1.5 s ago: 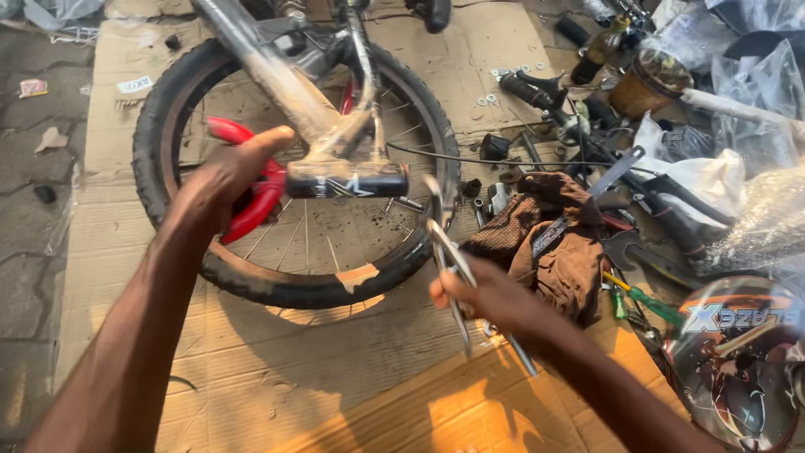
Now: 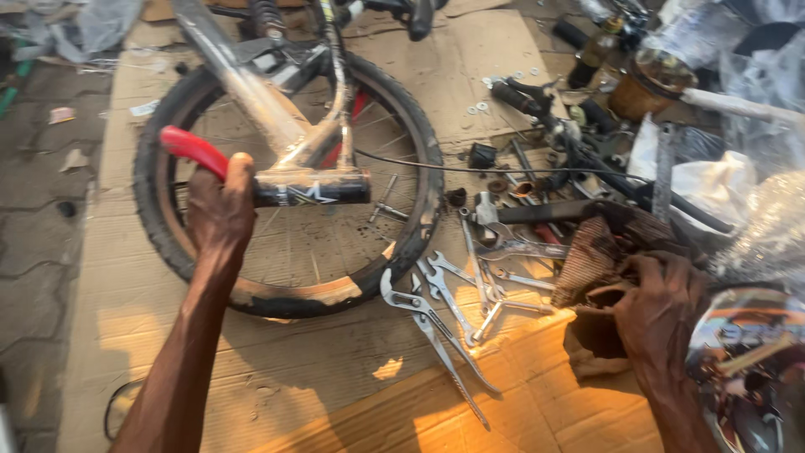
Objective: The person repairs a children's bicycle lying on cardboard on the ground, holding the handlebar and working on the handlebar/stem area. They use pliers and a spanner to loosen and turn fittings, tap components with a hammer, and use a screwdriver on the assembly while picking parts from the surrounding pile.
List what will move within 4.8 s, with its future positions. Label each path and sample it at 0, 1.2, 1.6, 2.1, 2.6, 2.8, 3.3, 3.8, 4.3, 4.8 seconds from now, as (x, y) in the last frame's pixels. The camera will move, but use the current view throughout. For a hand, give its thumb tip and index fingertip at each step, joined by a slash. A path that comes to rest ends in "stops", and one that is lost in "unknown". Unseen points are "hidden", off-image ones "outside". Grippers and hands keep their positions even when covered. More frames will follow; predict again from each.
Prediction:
brown dotted cloth: (619, 271) (616, 282) (605, 293) stops
dark oil bottle with yellow cap: (594, 53) (594, 53) (594, 53) (594, 53) (594, 53) (594, 53) (592, 52) (566, 31) (455, 137) (451, 130)
red bicycle fork: (214, 161) (218, 173) (218, 173) (218, 173) (215, 183) (213, 200) (217, 224) (226, 181) (228, 166) (234, 160)
left hand: (240, 157)/(246, 189) (317, 227)/(379, 227) (302, 240)/(341, 255) (341, 229)/(278, 161) (251, 172)/(207, 178) (262, 178)/(226, 183) (261, 193)/(228, 195) (262, 187)/(222, 190) (260, 161)/(235, 173) (268, 156)/(242, 169)
right hand: (639, 288)/(633, 260) (499, 282)/(502, 257) (501, 285)/(504, 259) (498, 285)/(502, 259) (573, 154)/(566, 151) (571, 55)/(600, 55) (560, 37)/(589, 32) (535, 41)/(563, 15) (457, 158)/(433, 129) (462, 146)/(425, 122)

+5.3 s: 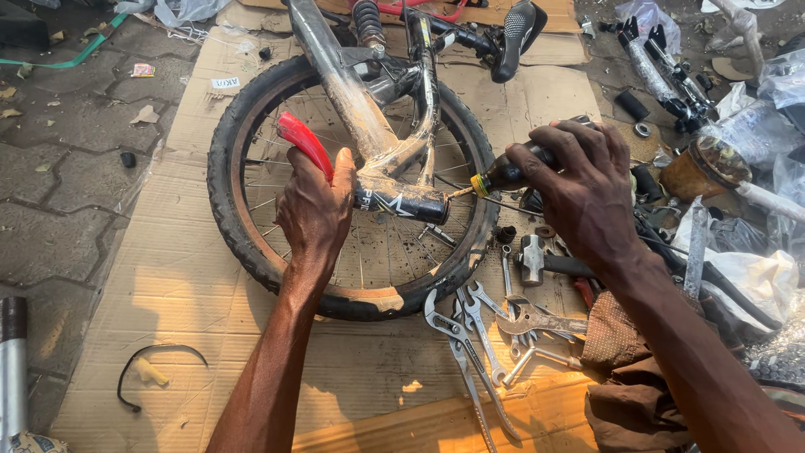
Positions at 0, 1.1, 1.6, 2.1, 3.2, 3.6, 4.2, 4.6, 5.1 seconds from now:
dark oil bottle with yellow cap: (528, 164) (529, 167) (526, 170) (523, 170) (538, 183) (681, 137) (660, 139) (637, 140) (644, 140)
red bicycle fork: (312, 148) (311, 182) (308, 183) (305, 150) hidden hidden (281, 164) stops
left hand: (346, 155)/(315, 158) (312, 194)/(308, 187) (321, 183)/(302, 167) (338, 149)/(314, 163) (326, 154)/(308, 173) (317, 151)/(292, 195) (296, 197)/(293, 171) (321, 149)/(299, 184) (318, 156)/(291, 190)
right hand: (534, 181)/(510, 157) (533, 182)/(516, 158) (529, 186)/(512, 164) (527, 183)/(511, 161) (517, 207)/(529, 164) (659, 119)/(705, 115) (626, 133)/(658, 138) (611, 129)/(616, 134) (615, 125)/(614, 130)

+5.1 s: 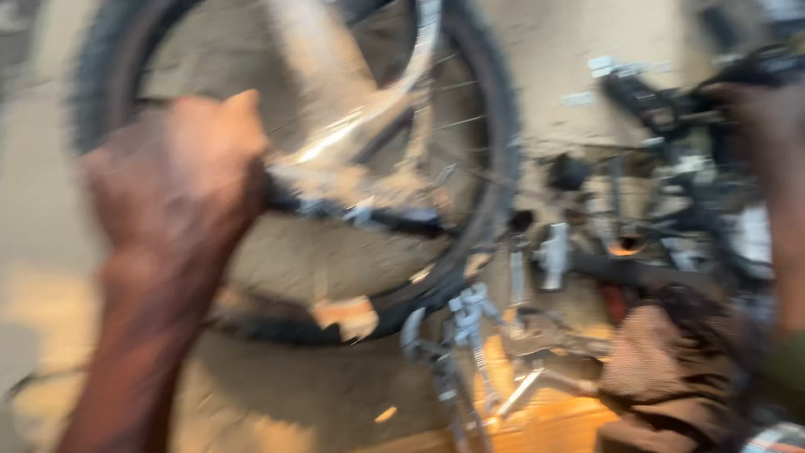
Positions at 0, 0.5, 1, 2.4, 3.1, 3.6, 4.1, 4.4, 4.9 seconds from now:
dark oil bottle with yellow cap: (729, 83) (750, 60) (738, 11) stops
bicycle wheel with black tyre: (297, 138) (297, 138) (297, 138) (297, 138) (321, 155) (325, 161) outside outside outside
red bicycle fork: (187, 123) (185, 125) (195, 121) (226, 144) (218, 145) (221, 114) (283, 143) (284, 140) (277, 160)
muddy silver and black bicycle frame: (324, 69) (324, 69) (324, 69) (324, 69) (321, 63) (332, 25) (386, 32) (385, 32) (391, 43)
left hand: (243, 112)/(208, 165) (230, 158)/(208, 145) (240, 157)/(217, 146) (375, 253)/(310, 231) (270, 138)/(295, 139) (294, 103)/(305, 104) (352, 126)/(369, 134) (350, 127)/(366, 125) (341, 138)/(283, 110)
right hand: (695, 59)/(690, 66) (701, 58)/(738, 39) (680, 100)/(694, 89) (540, 291)/(547, 272) (448, 231)/(475, 238) (448, 237)/(434, 229) (150, 211)/(168, 156) (322, 385)/(311, 342) (565, 273)/(583, 251)

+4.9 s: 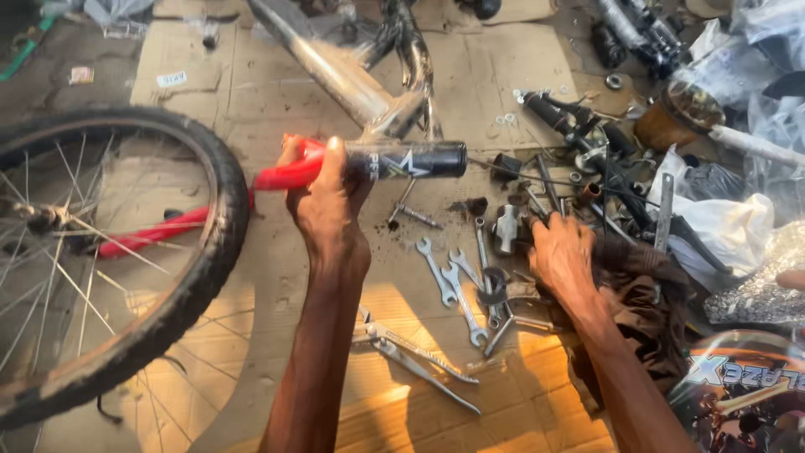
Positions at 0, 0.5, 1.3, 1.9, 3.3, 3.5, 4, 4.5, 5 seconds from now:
silver slip-joint pliers: (402, 350) (402, 350) (402, 350) (392, 342) (468, 222) (464, 227) (466, 261) (466, 294) (479, 268)
brown dotted cloth: (635, 315) (635, 315) (622, 347) (607, 347) stops
steel-headed hammer: (526, 234) (482, 212) (447, 212) stops
red bicycle fork: (296, 170) (295, 154) (300, 122) (301, 135) (303, 151) (303, 148) (314, 153) stops
left hand: (334, 149)/(295, 144) (340, 134)/(326, 161) (326, 109)/(329, 175) (335, 143)/(336, 150) (344, 150)/(347, 150) (348, 139)/(346, 145) (451, 257)/(458, 255) (443, 274)/(440, 288) (473, 269)/(482, 270)
right hand: (526, 248)/(536, 228) (472, 222)/(487, 214) (526, 327)/(535, 297) (417, 369)/(418, 342) (478, 255)/(476, 226) (486, 272)/(475, 238) (485, 311)/(472, 297) (489, 343)/(479, 339) (489, 321)/(473, 338)

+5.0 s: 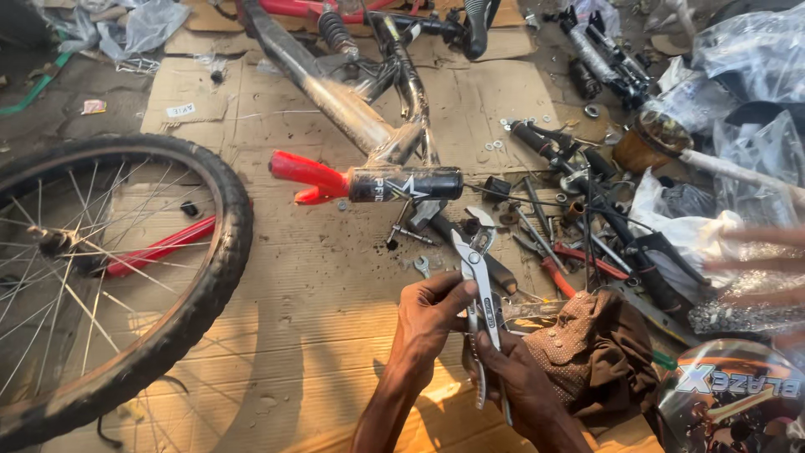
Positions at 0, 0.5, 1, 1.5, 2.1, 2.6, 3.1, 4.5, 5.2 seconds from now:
silver slip-joint pliers: (477, 277) (482, 242) (466, 234) (465, 231) (462, 238) (465, 241) (462, 244) (452, 313) (452, 305)
red bicycle fork: (317, 177) (307, 173) (308, 174) (309, 172) (307, 173) (316, 171) (312, 153) (278, 184) (290, 164)
left hand: (469, 284)/(477, 285) (330, 178)/(325, 185) (332, 175)/(339, 184) (333, 175)/(337, 179) (326, 148)/(338, 170) (337, 161)/(338, 182) (333, 155)/(322, 169) (311, 155)/(316, 174) (324, 149)/(318, 183)
right hand: (486, 335)/(471, 353) (487, 284)/(474, 280) (468, 267)/(464, 257) (465, 268)/(457, 261) (443, 271)/(449, 297) (449, 276)/(456, 299) (447, 273)/(451, 299) (477, 384)/(483, 347) (449, 260)/(460, 230)

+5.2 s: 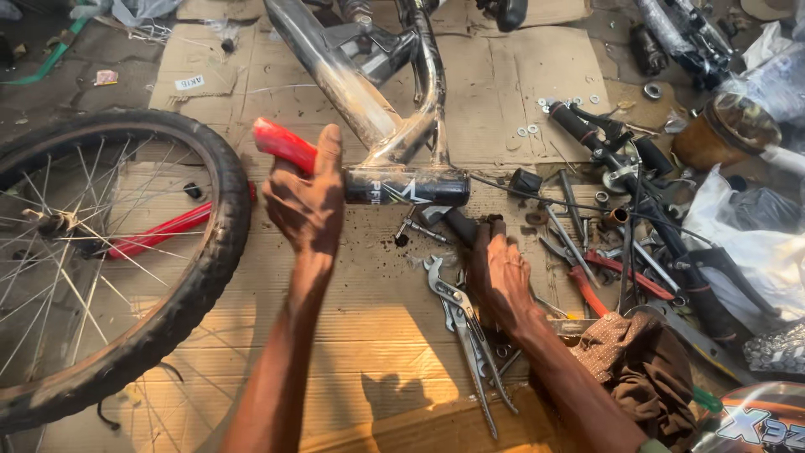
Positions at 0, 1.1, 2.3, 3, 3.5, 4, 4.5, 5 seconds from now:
steel-headed hammer: (460, 226) (598, 176) (542, 255) (517, 198) (530, 205) (543, 211) (554, 216) (542, 296)
red bicycle fork: (292, 148) (310, 144) (313, 181) (303, 187) (313, 156) (308, 154) (309, 160) (306, 165)
left hand: (328, 134)/(322, 170) (343, 146)/(330, 168) (342, 210)/(356, 232) (335, 170)/(316, 166) (335, 133)/(340, 178) (327, 133)/(339, 175) (329, 136)/(332, 182) (322, 175)/(330, 168)
right hand: (466, 257)/(481, 226) (527, 220)/(542, 210) (512, 293)/(526, 290) (500, 237)/(519, 218) (687, 157)/(684, 155) (707, 150)/(708, 172) (522, 258)/(536, 261) (493, 369)/(504, 347)

